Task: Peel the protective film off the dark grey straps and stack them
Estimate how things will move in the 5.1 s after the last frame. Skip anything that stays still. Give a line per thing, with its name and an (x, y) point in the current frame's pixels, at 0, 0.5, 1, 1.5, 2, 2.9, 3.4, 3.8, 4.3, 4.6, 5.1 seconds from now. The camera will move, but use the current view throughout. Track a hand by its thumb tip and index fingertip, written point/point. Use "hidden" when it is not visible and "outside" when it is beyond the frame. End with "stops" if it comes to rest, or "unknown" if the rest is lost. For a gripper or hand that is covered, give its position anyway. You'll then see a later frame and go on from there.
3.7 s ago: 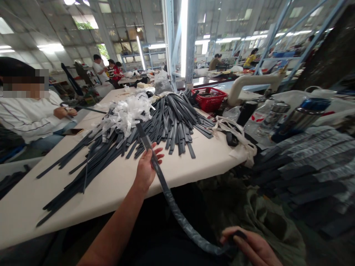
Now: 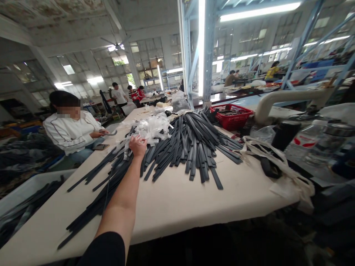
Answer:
clear plastic film sleeve: (140, 137) (147, 162) (150, 183) (157, 178) (157, 179) (170, 181) (174, 184) (153, 177) (128, 174) (143, 182) (128, 185)
dark grey strap: hidden hidden hidden hidden hidden hidden hidden hidden (208, 178) (208, 178) (205, 171)
left hand: (145, 140)/(147, 141) (149, 154)/(149, 150) (171, 205)/(174, 191) (79, 206)/(77, 206) (68, 211)/(66, 211) (186, 212)/(183, 210) (196, 222)/(195, 238) (158, 181)/(156, 189) (110, 143)/(113, 146) (152, 180)/(149, 178) (112, 166)/(113, 165)

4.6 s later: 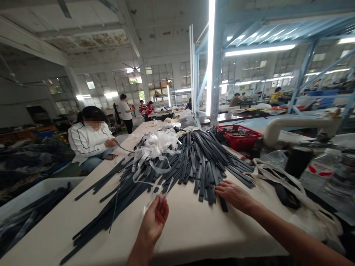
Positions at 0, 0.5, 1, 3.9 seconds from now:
clear plastic film sleeve: (153, 198) (139, 200) (159, 215) (213, 250)
dark grey strap: (223, 201) (217, 192) (210, 241) outside
left hand: (161, 197)/(159, 195) (126, 178)/(128, 177) (180, 207)/(182, 210) outside
right hand: (220, 191)/(217, 196) (217, 196)/(216, 201) (212, 246)/(213, 252) unknown

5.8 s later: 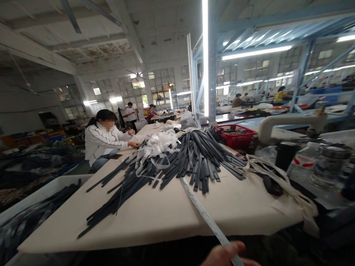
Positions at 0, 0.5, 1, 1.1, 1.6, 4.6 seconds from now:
clear plastic film sleeve: (208, 217) (197, 264) outside outside outside hidden
dark grey strap: (222, 238) outside outside outside outside hidden
left hand: (219, 224)/(229, 229) (192, 195)/(195, 191) (216, 233)/(221, 239) (216, 231)/(221, 240) (217, 239)/(223, 239) (184, 180)/(184, 181)

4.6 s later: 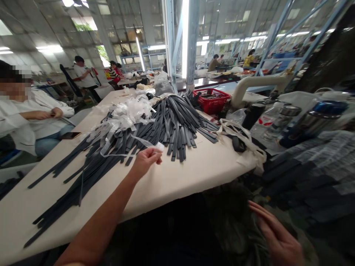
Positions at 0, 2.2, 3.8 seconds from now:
clear plastic film sleeve: (141, 141) (43, 165) (112, 178)
dark grey strap: hidden (180, 148) (167, 180)
left hand: (161, 153)/(162, 154) (68, 157)/(79, 153) (151, 176)/(155, 174)
right hand: (260, 220)/(250, 209) (183, 150)/(178, 148) (167, 185)/(163, 170)

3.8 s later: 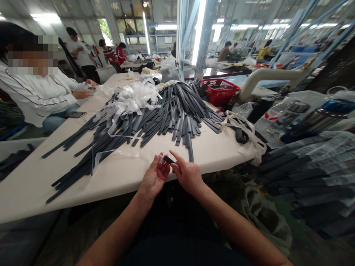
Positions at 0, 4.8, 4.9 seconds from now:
clear plastic film sleeve: (122, 154) (213, 227) (211, 239)
dark grey strap: (171, 162) (218, 232) (213, 242)
left hand: (157, 156)/(161, 155) (196, 176)/(193, 166) (201, 184)/(201, 176)

